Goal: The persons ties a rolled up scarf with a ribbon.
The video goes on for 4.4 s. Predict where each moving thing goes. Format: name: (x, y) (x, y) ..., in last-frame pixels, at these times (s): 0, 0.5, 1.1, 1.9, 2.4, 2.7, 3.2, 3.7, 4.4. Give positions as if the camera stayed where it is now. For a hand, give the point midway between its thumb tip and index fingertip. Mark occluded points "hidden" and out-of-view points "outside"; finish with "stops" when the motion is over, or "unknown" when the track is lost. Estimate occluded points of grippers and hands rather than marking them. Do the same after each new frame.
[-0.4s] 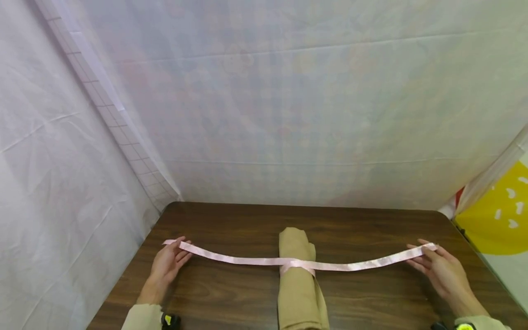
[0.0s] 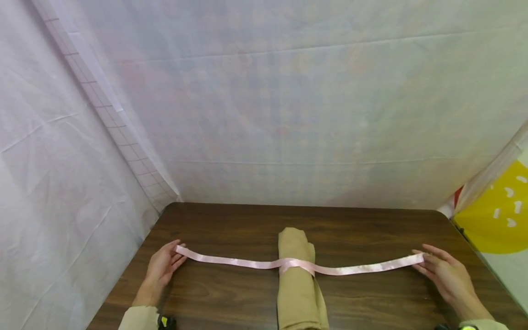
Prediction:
left hand: (189, 239) (180, 235) (203, 231) (258, 231) (280, 236) (284, 242) (287, 252) (289, 259) (282, 262)
right hand: (424, 248) (431, 246) (417, 241) (364, 235) (334, 240) (323, 243) (315, 249) (317, 256) (320, 267)

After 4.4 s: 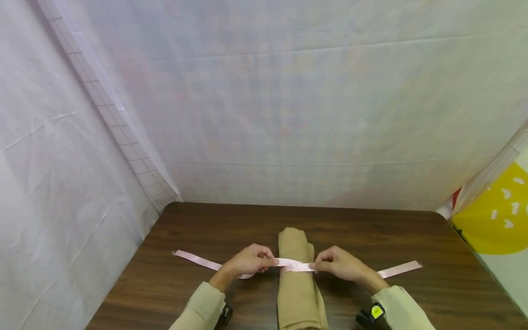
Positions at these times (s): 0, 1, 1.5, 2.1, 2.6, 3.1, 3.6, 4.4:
left hand: (283, 262) (277, 266) (275, 269) (275, 270) (276, 267) (276, 264) (277, 263) (272, 252)
right hand: (320, 267) (328, 271) (331, 274) (331, 275) (330, 272) (331, 271) (330, 270) (330, 258)

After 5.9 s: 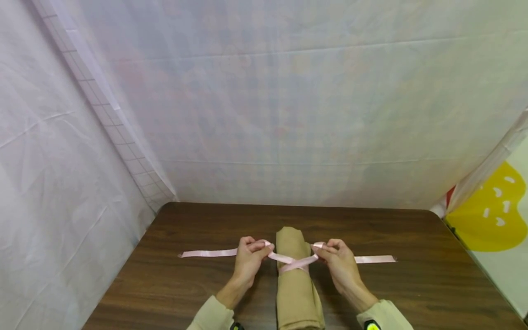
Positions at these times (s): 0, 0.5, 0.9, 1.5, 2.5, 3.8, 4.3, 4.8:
left hand: (272, 241) (279, 241) (281, 239) (290, 239) (298, 244) (295, 250) (297, 247) (297, 246)
right hand: (325, 243) (319, 241) (316, 241) (307, 243) (300, 245) (300, 252) (302, 249) (303, 248)

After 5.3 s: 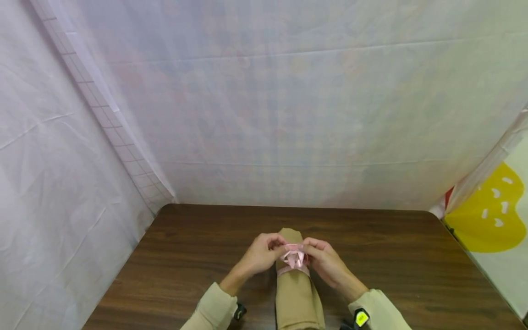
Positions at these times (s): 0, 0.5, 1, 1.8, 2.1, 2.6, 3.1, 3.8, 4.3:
right hand: (306, 247) (304, 250) (305, 244) (313, 242) (313, 243) (315, 247) (316, 249) stops

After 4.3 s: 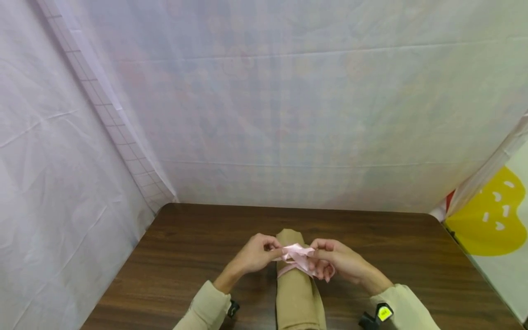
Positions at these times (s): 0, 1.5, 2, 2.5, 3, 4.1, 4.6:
left hand: (291, 251) (279, 250) (273, 251) (270, 252) unknown
right hand: (315, 254) (333, 254) (334, 256) (337, 256) (342, 256) (348, 258) (350, 258)

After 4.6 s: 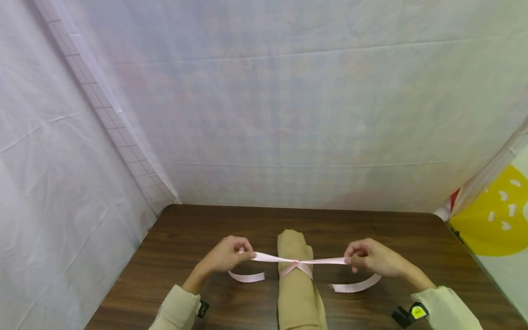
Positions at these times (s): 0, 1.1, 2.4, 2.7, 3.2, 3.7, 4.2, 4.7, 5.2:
left hand: (261, 254) (255, 261) (249, 265) (244, 262) (233, 258) (222, 255) (210, 258) (205, 258) (204, 260)
right hand: (352, 259) (357, 266) (361, 273) (368, 270) (376, 266) (395, 259) (409, 253) (426, 256) (429, 259)

